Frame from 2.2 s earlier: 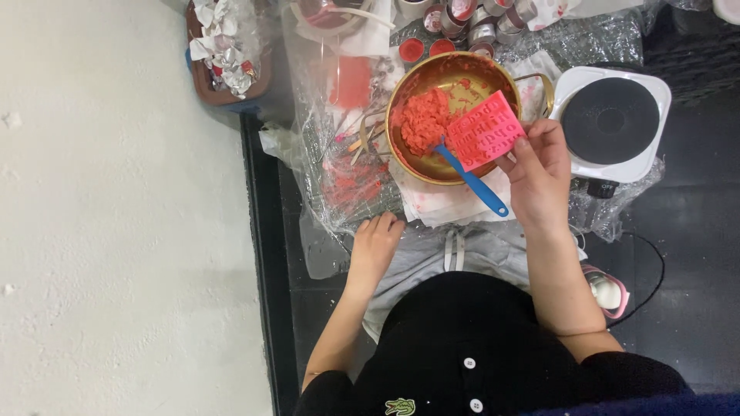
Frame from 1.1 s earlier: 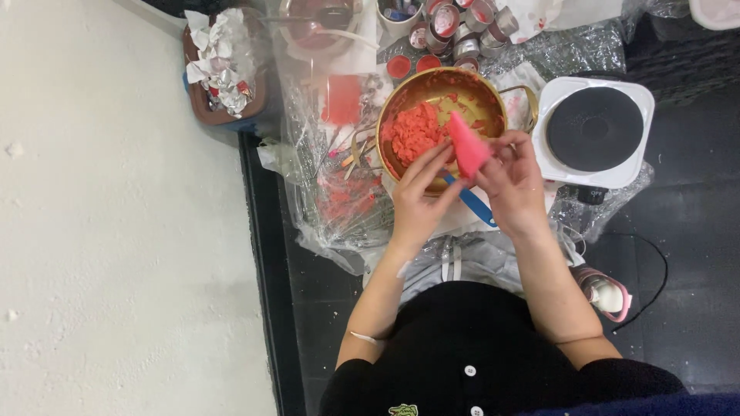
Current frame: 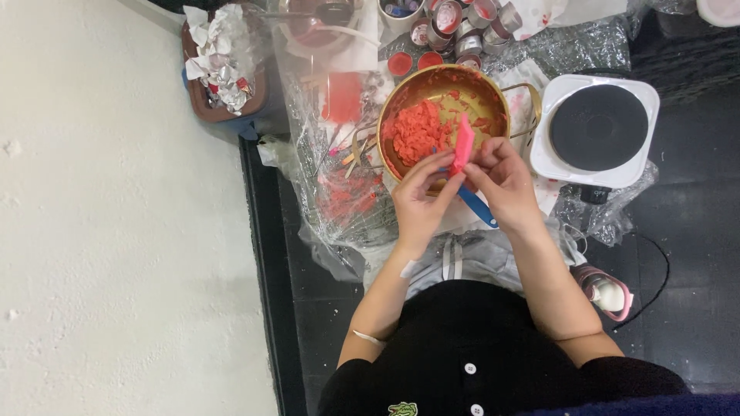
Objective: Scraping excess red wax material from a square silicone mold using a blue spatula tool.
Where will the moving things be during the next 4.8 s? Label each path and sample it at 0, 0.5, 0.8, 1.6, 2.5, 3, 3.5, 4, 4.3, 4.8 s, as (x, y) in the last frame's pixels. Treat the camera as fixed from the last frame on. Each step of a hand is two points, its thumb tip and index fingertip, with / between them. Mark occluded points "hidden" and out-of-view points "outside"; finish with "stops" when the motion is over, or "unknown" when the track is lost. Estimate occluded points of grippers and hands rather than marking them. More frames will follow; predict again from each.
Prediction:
pink silicone alphabet mold: (462, 146) (461, 146) (461, 144) (469, 145) (469, 147) (458, 137) (447, 154) (452, 160) (447, 161) (433, 159)
left hand: (459, 176)/(453, 157) (437, 165)/(438, 158) (425, 161)/(430, 154) (363, 149)/(366, 140) (407, 153)/(409, 146) (432, 164)/(414, 132) (435, 170)/(419, 148) (437, 172)/(419, 151) (424, 170)/(407, 151) (416, 168)/(403, 150)
right hand: (467, 167)/(480, 154) (469, 166)/(491, 161) (475, 161)/(495, 160) (490, 157)/(506, 155) (489, 159)/(505, 161) (471, 163)/(486, 163) (450, 167)/(454, 154) (467, 152)/(472, 146) (499, 132)/(503, 127) (446, 162)/(450, 153)

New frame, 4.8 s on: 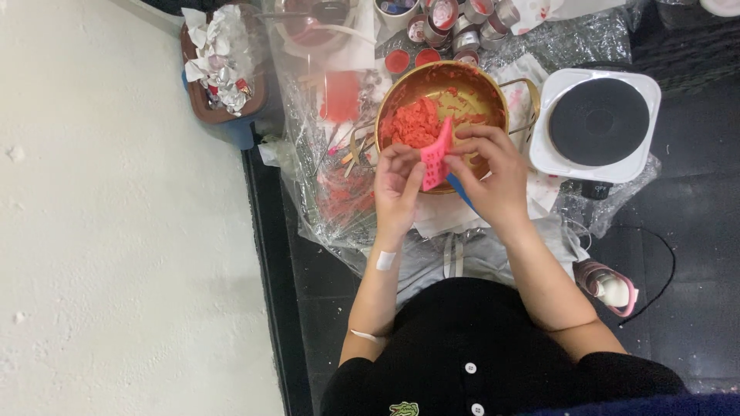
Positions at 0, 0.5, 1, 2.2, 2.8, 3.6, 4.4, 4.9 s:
pink silicone alphabet mold: (436, 157) (429, 164) (429, 167) (463, 142) (463, 145) (456, 149) (463, 151) (463, 164)
left hand: (419, 166)/(406, 148) (403, 168)/(390, 151) (408, 169)/(396, 150) (414, 158)/(419, 143) (449, 168)/(440, 152) (434, 157)/(431, 154) (465, 172)/(454, 146) (453, 168)/(449, 156)
right hand: (449, 160)/(453, 150) (493, 135)/(497, 134) (456, 151)/(455, 137) (493, 145)/(491, 127) (490, 146)/(491, 129) (478, 153)/(485, 138) (477, 158)/(480, 139) (472, 165)/(473, 148)

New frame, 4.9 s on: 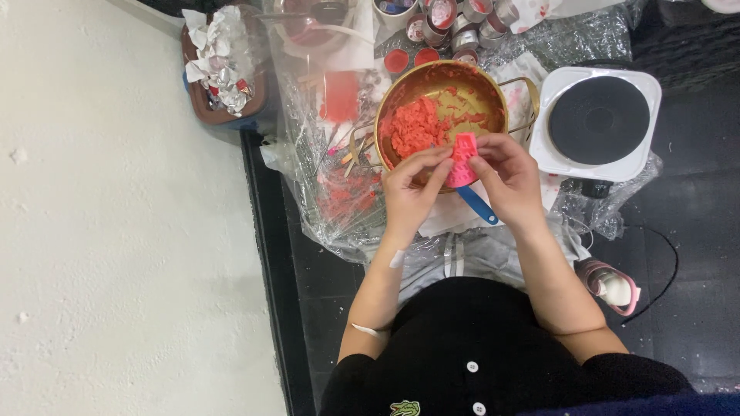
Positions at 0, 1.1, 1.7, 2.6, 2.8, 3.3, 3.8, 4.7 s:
left hand: (452, 164)/(448, 151) (456, 166)/(451, 149) (455, 168)/(447, 147) (443, 159)/(447, 148) (446, 165)/(441, 152) (445, 162)/(442, 155) (413, 157)/(413, 151) (447, 167)/(438, 147)
right hand: (471, 161)/(473, 143) (473, 163)/(475, 143) (467, 168)/(463, 155) (463, 172)/(459, 159) (466, 167)/(464, 152) (464, 171)/(460, 157) (474, 163)/(473, 153) (482, 160)/(484, 150)

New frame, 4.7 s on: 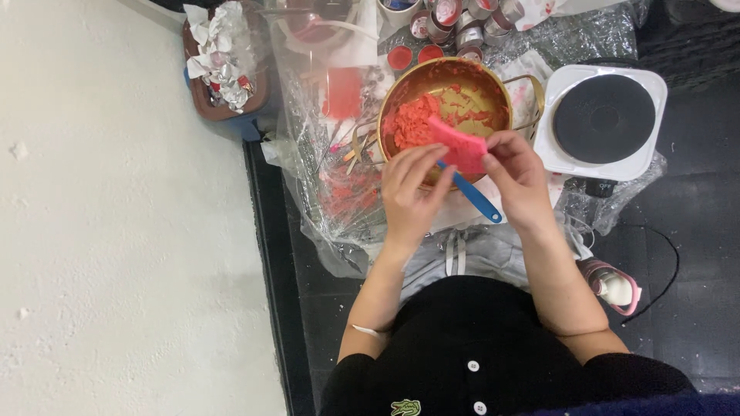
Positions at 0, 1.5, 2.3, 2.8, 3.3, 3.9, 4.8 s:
pink silicone alphabet mold: (460, 147) (447, 158) (447, 164) (437, 162) (445, 161) stops
left hand: (449, 165)/(440, 145) (428, 164)/(428, 153) (425, 167)/(433, 155) (426, 167)/(428, 156) (435, 171)/(433, 158) stops
right hand: (485, 158)/(486, 148) (452, 170)/(454, 154) (468, 156)/(470, 148) (443, 167)/(444, 150) (452, 167)/(451, 153) (456, 168)/(457, 154) (456, 169)/(454, 158)

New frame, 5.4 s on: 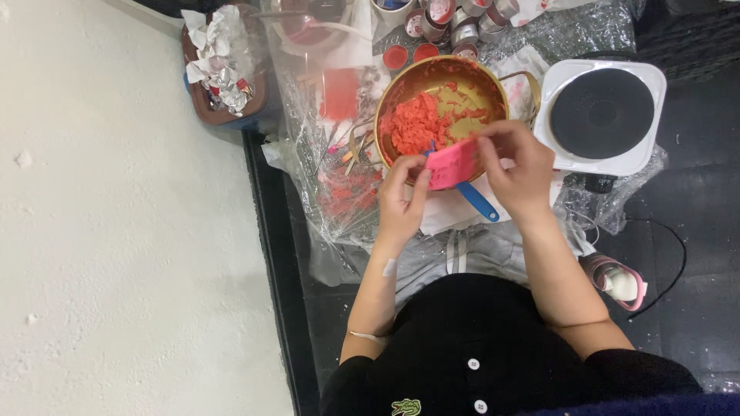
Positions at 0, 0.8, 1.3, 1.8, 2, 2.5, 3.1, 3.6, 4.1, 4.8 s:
pink silicone alphabet mold: (452, 164) (436, 160) (438, 164) (439, 167) (433, 167) (430, 170) (432, 170) (431, 168) (436, 173) (430, 161)
left hand: (430, 172)/(428, 165) (430, 166)/(413, 150) (437, 172)/(427, 162) (440, 178)/(430, 169) (428, 175)/(416, 163) (430, 177)/(415, 162) (424, 175)/(411, 162) (425, 174)/(414, 171) (430, 181)/(418, 172) (423, 173)/(409, 154)
right hand: (482, 139)/(486, 131) (448, 161)/(450, 141) (456, 165)/(455, 150) (459, 164)/(460, 154) (471, 148)/(473, 140) (448, 165)/(446, 147) (469, 147)/(468, 138) (451, 166)/(453, 151) (465, 146)/(466, 142) (447, 171)/(445, 156)

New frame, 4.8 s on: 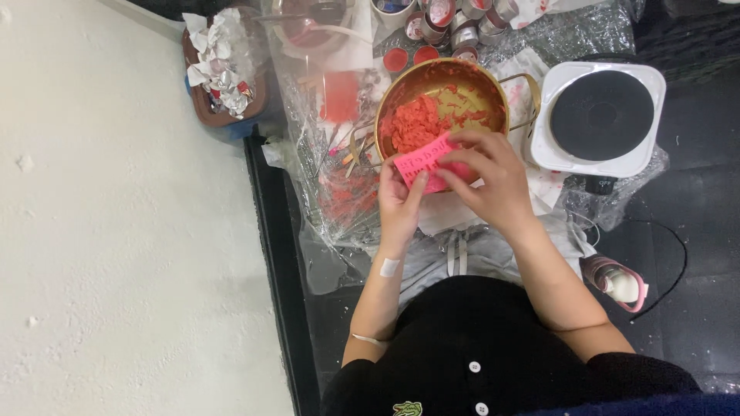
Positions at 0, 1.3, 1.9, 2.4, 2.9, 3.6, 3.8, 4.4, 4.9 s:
left hand: (423, 174)/(408, 155) (425, 176)/(413, 171) (421, 176)/(410, 168) (413, 173)/(403, 155) (430, 178)/(411, 159) (422, 172)/(424, 155) (426, 172)/(431, 157) (432, 177)/(437, 173) (429, 176)/(434, 162)
right hand: (446, 173)/(445, 157) (449, 167)/(448, 150) (447, 165)/(453, 139) (455, 165)/(460, 151) (443, 172)/(447, 158) (451, 166)/(442, 153) (444, 170)/(445, 153) (444, 172)/(446, 152) (449, 169)/(446, 161)

